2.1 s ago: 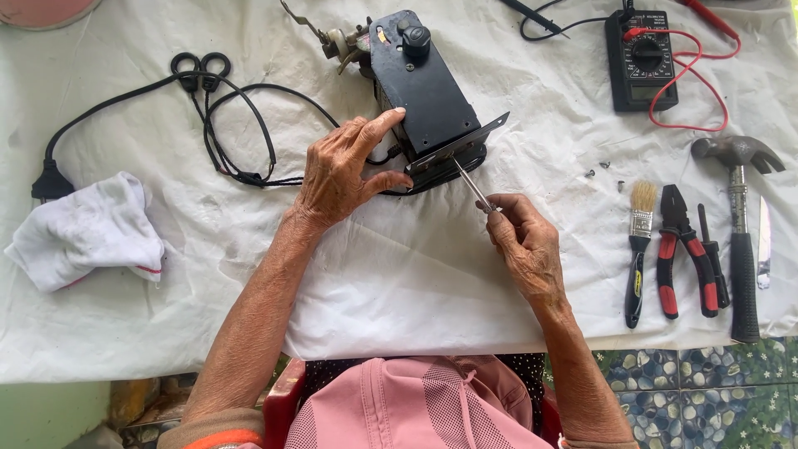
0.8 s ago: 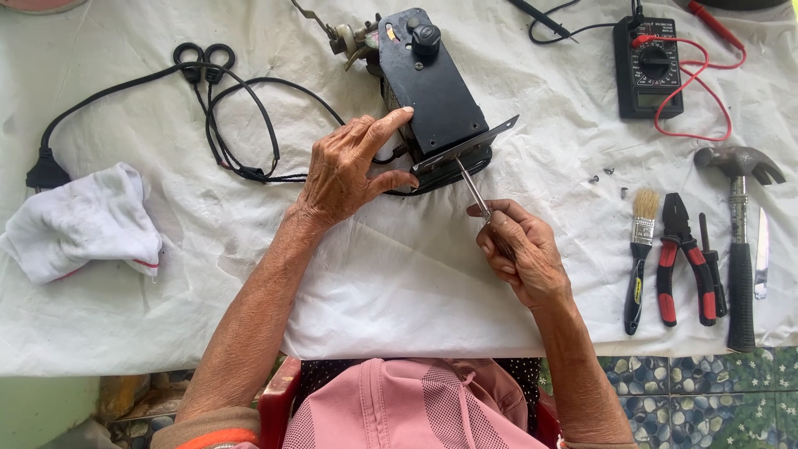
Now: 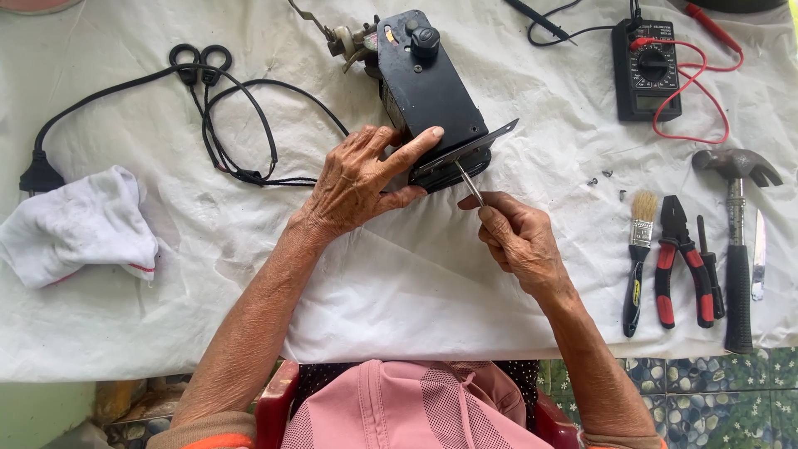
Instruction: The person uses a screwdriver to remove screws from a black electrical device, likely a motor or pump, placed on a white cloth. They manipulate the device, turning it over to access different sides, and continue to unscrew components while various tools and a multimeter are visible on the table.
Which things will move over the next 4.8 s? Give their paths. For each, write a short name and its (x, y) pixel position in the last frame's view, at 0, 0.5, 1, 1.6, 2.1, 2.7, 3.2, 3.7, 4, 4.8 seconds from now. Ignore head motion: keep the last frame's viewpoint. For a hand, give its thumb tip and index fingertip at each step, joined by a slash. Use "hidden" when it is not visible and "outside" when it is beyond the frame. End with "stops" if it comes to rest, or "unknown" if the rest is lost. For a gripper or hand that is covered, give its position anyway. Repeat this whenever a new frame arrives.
clear-handled tester screwdriver: (483, 207) (482, 207) (478, 208) (475, 209) (480, 206) (481, 200) (468, 215) (461, 215) (465, 213) (539, 203)
right hand: (483, 207)/(465, 201) (489, 205)/(466, 197) (488, 207)/(466, 201) (476, 209)/(461, 205) (479, 203)/(462, 202) (483, 202)/(479, 195) (468, 215)/(457, 212) (463, 215)/(453, 209) (466, 214)/(461, 206) (529, 203)/(534, 193)

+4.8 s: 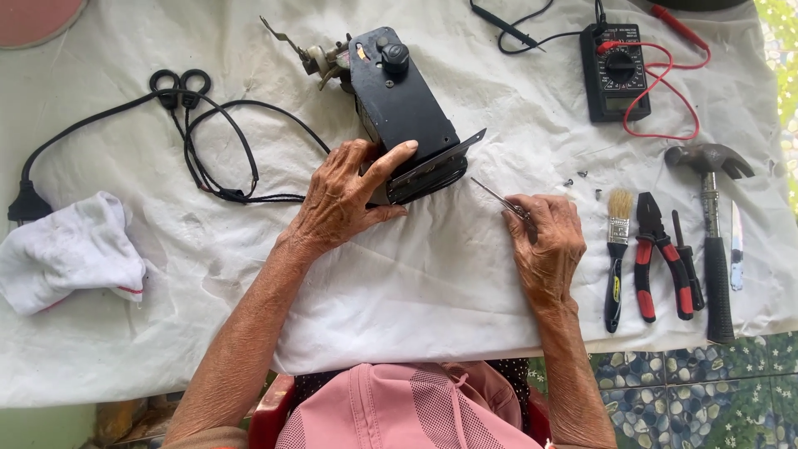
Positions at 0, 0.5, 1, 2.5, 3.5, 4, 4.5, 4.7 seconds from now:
clear-handled tester screwdriver: (512, 207) (521, 208) (533, 198) hidden (577, 212) stops
black power cord: (231, 195) (231, 195) (231, 195) (231, 195) (231, 195) (231, 195) (231, 195) (385, 223)
left hand: (405, 210)/(411, 143) (406, 211)/(410, 144) (403, 207)/(413, 143) (335, 138)/(345, 122) (380, 217)/(303, 89) (376, 186)/(317, 90) (375, 184)/(324, 87) (381, 185)/(329, 89)
right hand: (506, 207)/(509, 198) (516, 205)/(520, 197) (539, 201)/(536, 190) (355, 132)/(364, 20) (411, 97)/(480, 80) (441, 180)/(462, 142) (438, 192)/(428, 175) (392, 231)/(391, 212)

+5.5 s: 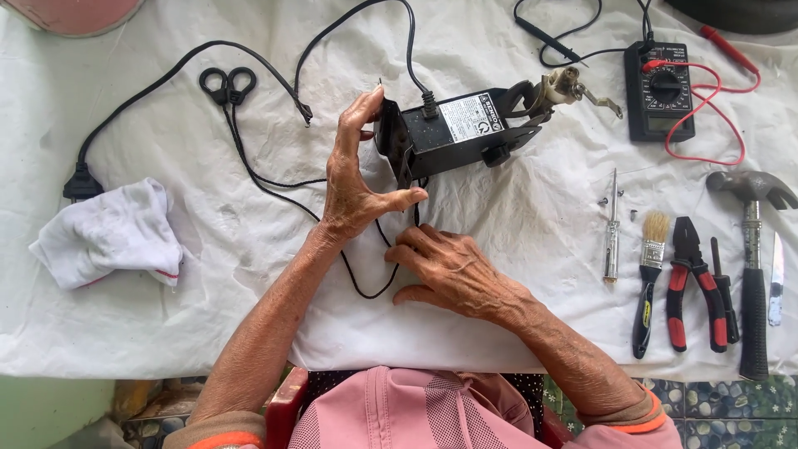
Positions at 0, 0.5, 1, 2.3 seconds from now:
black power cord: (389, 268) (365, 295) (377, 282) (403, 267)
left hand: (433, 197)/(376, 88) (436, 200)/(377, 92) (429, 194)/(378, 95) (421, 211)/(375, 107)
right hand: (388, 297)/(395, 258) (360, 326)/(359, 306) (383, 272)/(390, 271) (427, 229)/(433, 228)

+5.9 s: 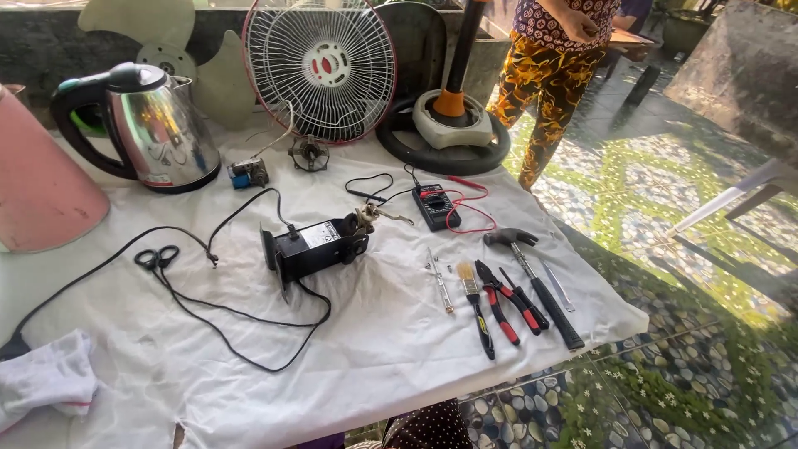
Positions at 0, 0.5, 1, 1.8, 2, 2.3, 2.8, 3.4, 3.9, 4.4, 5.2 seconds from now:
small brown wrapped candy: hidden hidden hidden (386, 289) (386, 289) (386, 289) (383, 295) (304, 342) (120, 335) outside hidden

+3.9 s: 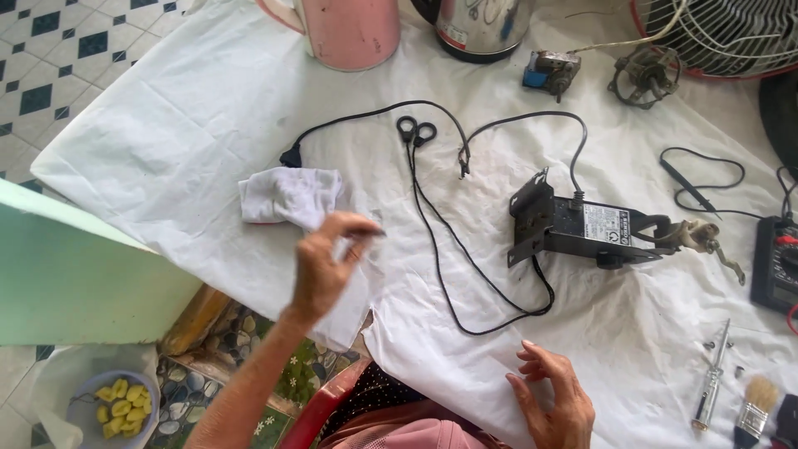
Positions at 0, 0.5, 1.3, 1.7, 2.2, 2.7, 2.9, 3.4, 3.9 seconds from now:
small brown wrapped candy: (370, 232) (162, 182) hidden hidden hidden (146, 195) stops
white rag with pink trim: (292, 197) (292, 197) (292, 197) (292, 197) (292, 197) (305, 203) (304, 194) (313, 160) (384, 236)
left hand: (371, 240)/(373, 232) (160, 176)/(152, 174) unknown
right hand: (511, 376)/(527, 348) (519, 374)/(527, 344) (522, 367)/(525, 343) stops

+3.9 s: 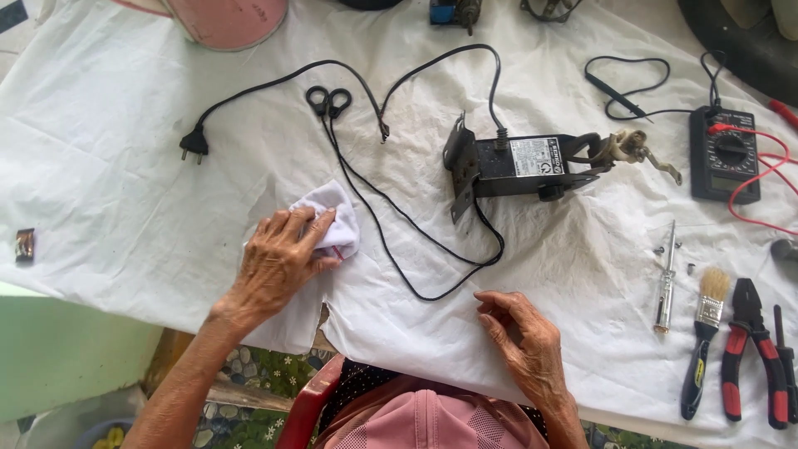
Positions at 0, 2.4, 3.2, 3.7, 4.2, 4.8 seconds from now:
clear-handled tester screwdriver: (667, 281) (667, 281) (623, 263) (600, 251) (619, 244) (619, 244)
left hand: (340, 264)/(330, 210) (331, 219)/(310, 157) (487, 225)/(456, 113) stops
right hand: (485, 317)/(478, 298) (690, 293)/(696, 293) (621, 283)/(627, 253) (605, 266)/(601, 243) (612, 246)/(614, 236) (608, 250)/(615, 242)

